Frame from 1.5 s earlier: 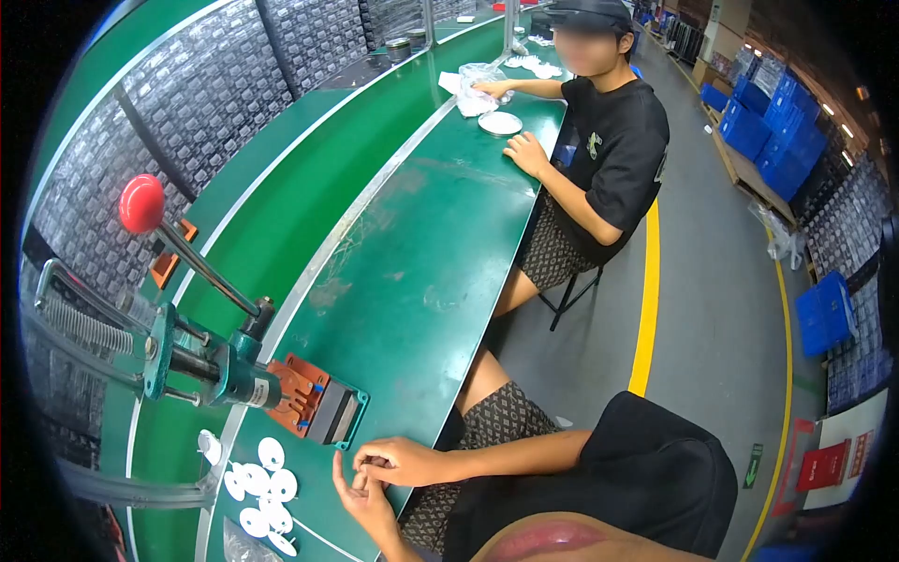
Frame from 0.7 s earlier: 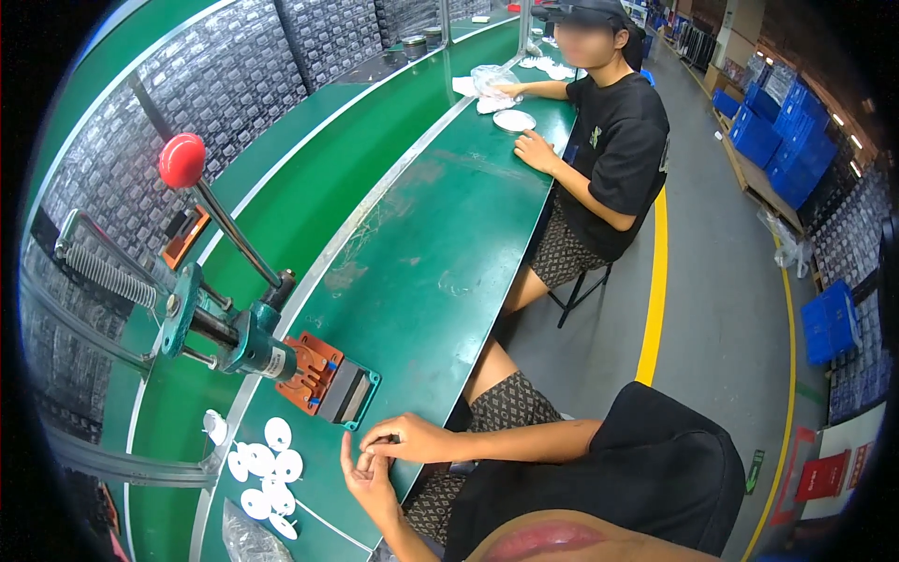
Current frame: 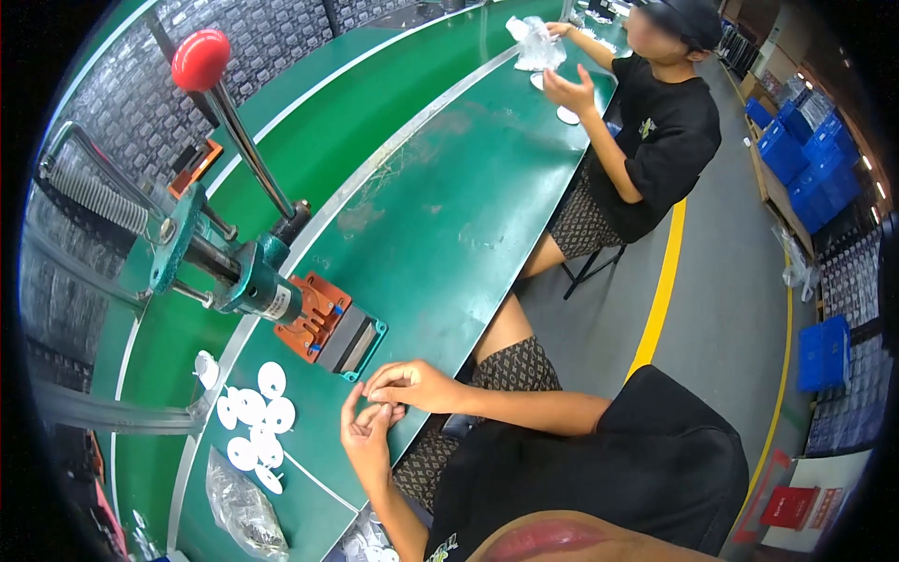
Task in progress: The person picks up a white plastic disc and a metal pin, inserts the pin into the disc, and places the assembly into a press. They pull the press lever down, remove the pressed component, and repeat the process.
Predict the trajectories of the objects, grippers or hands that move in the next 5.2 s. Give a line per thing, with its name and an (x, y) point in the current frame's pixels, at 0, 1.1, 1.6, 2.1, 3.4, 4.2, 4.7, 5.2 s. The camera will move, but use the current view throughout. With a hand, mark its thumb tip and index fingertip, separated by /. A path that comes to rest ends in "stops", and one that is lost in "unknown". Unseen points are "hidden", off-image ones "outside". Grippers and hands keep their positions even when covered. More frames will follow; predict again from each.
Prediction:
white plastic disc: (279, 414) (282, 413) (381, 395) (383, 392) (375, 385) (321, 320) (304, 302) (304, 304)
left hand: (385, 406)/(360, 385) (294, 426)/(275, 414) (401, 410)/(394, 397) (406, 406)/(399, 394) (405, 405)/(365, 387) (335, 340)/(321, 328) (333, 325)/(300, 314) (309, 327)/(290, 314)
right hand: (376, 396)/(368, 396) (399, 339)/(399, 349) (399, 336)/(397, 346) (399, 339)/(393, 349) (382, 401)/(378, 396) (415, 319)/(419, 317) stops

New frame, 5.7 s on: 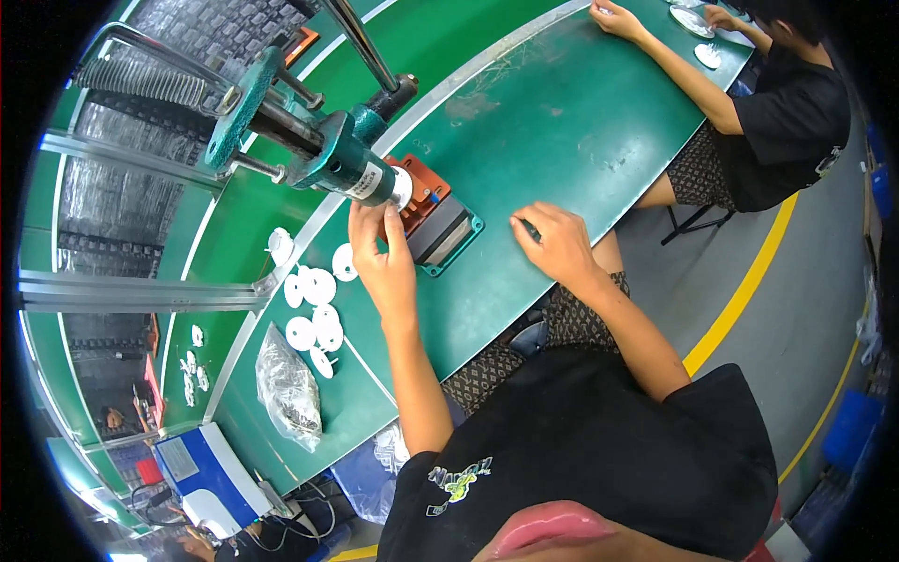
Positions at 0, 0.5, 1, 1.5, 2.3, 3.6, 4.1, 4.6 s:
press lever with red knob: hidden hidden hidden hidden outside outside (568, 217) hidden
left hand: (392, 212)/(389, 203) (412, 212)/(382, 195) (412, 198)/(393, 194) (418, 203)/(383, 167) (397, 211)/(370, 184) unknown
right hand: (517, 222)/(522, 222) (517, 222)/(523, 223) (517, 224)/(522, 223) (516, 222)/(521, 221) (515, 225)/(520, 225) (438, 269)/(453, 196) (459, 252)/(463, 197) (449, 261)/(463, 191)

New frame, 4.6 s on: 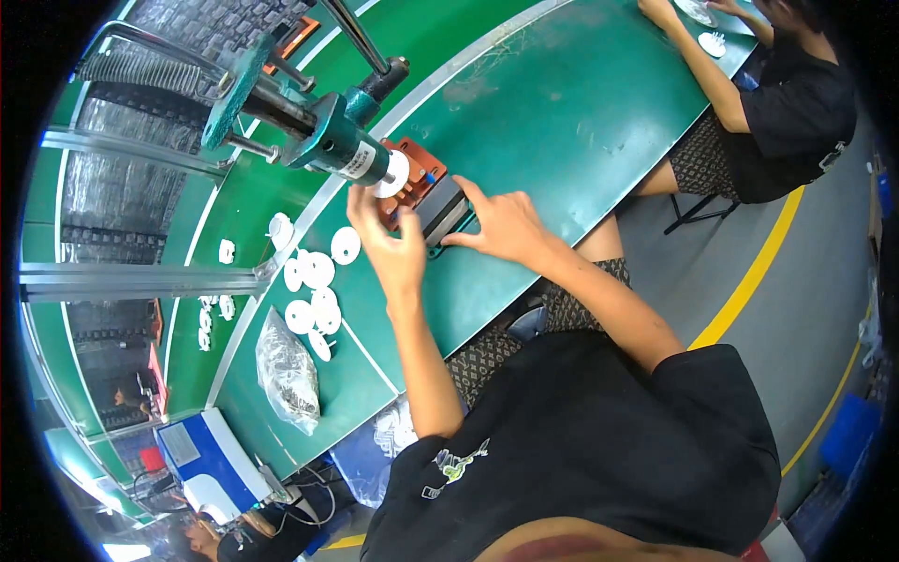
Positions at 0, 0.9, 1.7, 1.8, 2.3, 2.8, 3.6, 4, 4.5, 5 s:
white plastic disc: (392, 173) (466, 293) (528, 161) (529, 138) (442, 87) stops
white plastic disc: (319, 344) (319, 344) (319, 344) (319, 344) (319, 344) (319, 344) (319, 344) (319, 344) (322, 346) (299, 356)
small metal pin: hidden hidden hidden hidden hidden hidden (587, 222) (589, 225) (594, 232) (558, 236)
left hand: (394, 204)/(364, 182) (473, 294)/(470, 272) (486, 258)/(497, 233) (490, 259)/(499, 234) (525, 284)/(522, 266) (303, 395)/(294, 388) (290, 393)/(286, 392) (288, 395)/(278, 393) (325, 344)/(300, 344) (307, 359)/(300, 351)
right hand: (445, 245)/(459, 176) (483, 303)/(475, 249) (536, 191)/(550, 147) (533, 161)/(548, 123) (455, 102)/(474, 72) (620, 221)/(614, 226) (597, 202)/(592, 200) (591, 206)/(584, 200) (593, 216)/(577, 201) (555, 221)/(547, 216)

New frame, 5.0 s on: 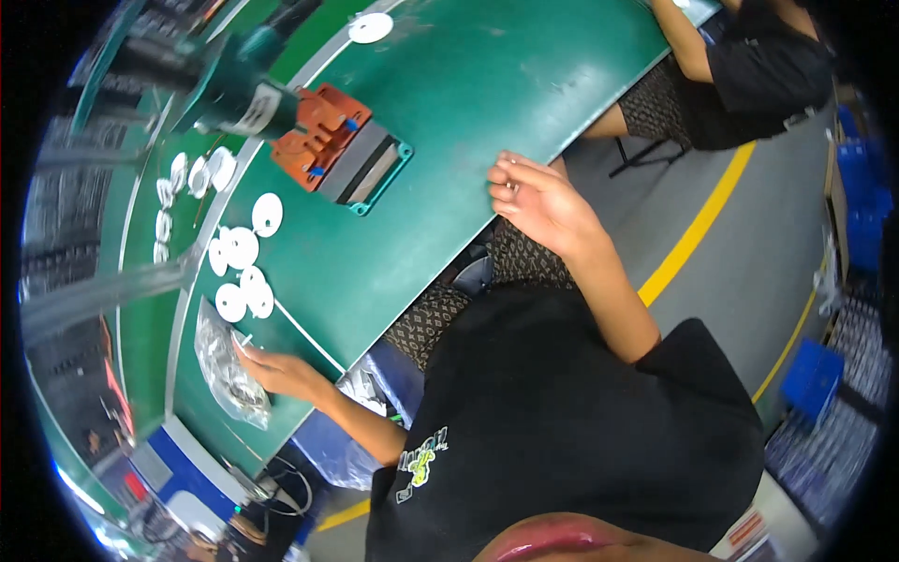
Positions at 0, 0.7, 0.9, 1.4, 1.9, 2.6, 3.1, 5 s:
white plastic disc: (242, 341) (425, 215) (427, 215) (433, 214) (430, 211) (423, 216) (333, 165) (320, 105)
small metal pin: (511, 180) (460, 195) (455, 194) (455, 205) (437, 204) hidden hidden hidden
left hand: (250, 343)/(243, 334) (441, 231)/(430, 211) (442, 232)/(430, 212) (447, 234)/(433, 213) (446, 230)/(433, 211) (443, 232)/(417, 198) (359, 177)/(346, 157) outside
right hand: (507, 164)/(499, 159) (467, 187)/(458, 204) (454, 193)/(450, 218) (456, 215)/(451, 203) (449, 200)/(441, 203) (430, 224)/(424, 214) (460, 148)/(463, 148) (402, 190)/(411, 149)

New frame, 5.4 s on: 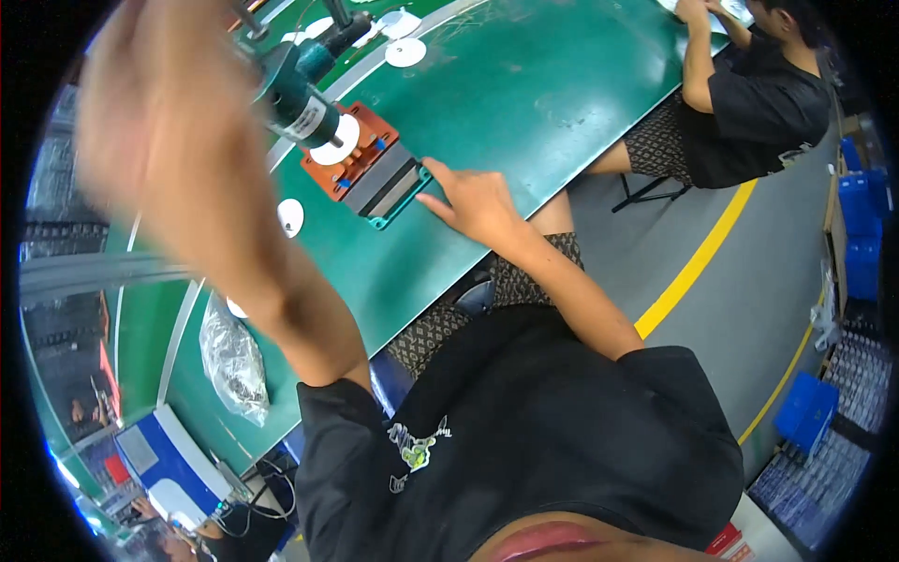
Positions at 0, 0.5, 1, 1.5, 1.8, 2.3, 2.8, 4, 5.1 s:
white plastic disc: (336, 139) (327, 148) (313, 144) (314, 137) (310, 140) (315, 141) (325, 145) (445, 156) (414, 46)
white plastic disc: (266, 309) (266, 309) (266, 309) (266, 309) (266, 309) (266, 309) (266, 309) (266, 309) (273, 290)
left hand: (281, 34)/outside (352, 165)/(318, 129) (344, 152)/(312, 143) (338, 147)/(301, 125) (337, 141)/(301, 125) (342, 148)/(306, 135) (345, 157)/(312, 126) (363, 273)/(379, 255) (280, 286)/(257, 277)
right hand: (419, 202)/(427, 165) (420, 203)/(423, 168) (410, 198)/(419, 176) (412, 187)/(420, 168) (409, 185)/(418, 164) (414, 191)/(420, 172) (421, 191)/(424, 171) (453, 184)/(479, 141) (459, 227)/(440, 230)

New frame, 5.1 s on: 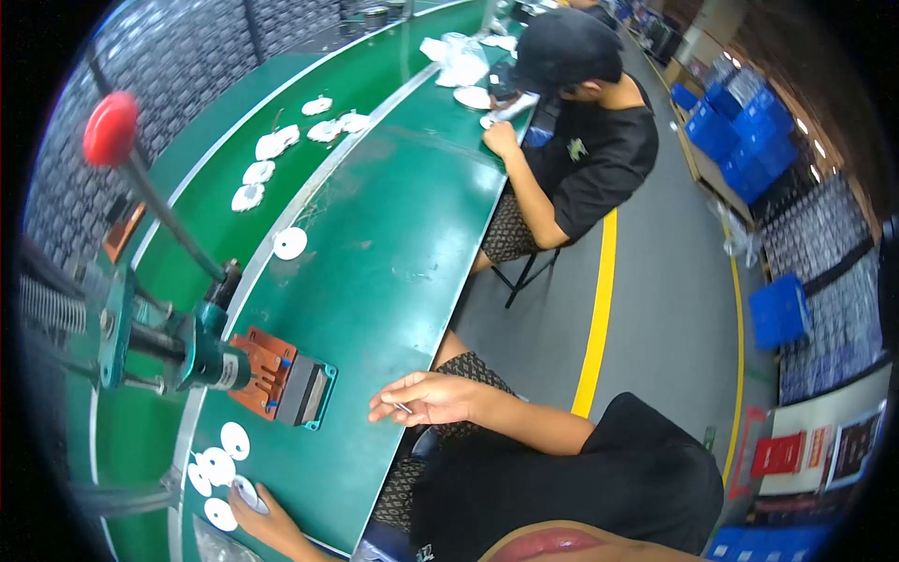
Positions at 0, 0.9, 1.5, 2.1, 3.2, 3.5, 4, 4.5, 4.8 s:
white plastic disc: (249, 493) (348, 439) (341, 445) (345, 445) (362, 463) (341, 431) (263, 372) (252, 368) (252, 368)
small metal pin: (402, 407) (349, 398) (343, 420) (354, 425) hidden hidden hidden hidden hidden
left hand: (253, 489)/(229, 484) (332, 441)/(314, 427) (367, 437)/(318, 432) (370, 441)/(326, 426) (382, 464)/(341, 439) (369, 452)/(348, 426) (282, 395)/(268, 375) (304, 401)/(296, 389) (108, 82)/(113, 69)
right hand: (384, 394)/(370, 402) (350, 381)/(339, 384) (346, 415)/(347, 410) (352, 423)/(353, 403) (365, 449)/(362, 442) (356, 435)/(344, 435) (360, 406)/(349, 348) (335, 405)/(311, 346) (332, 409)/(308, 349)

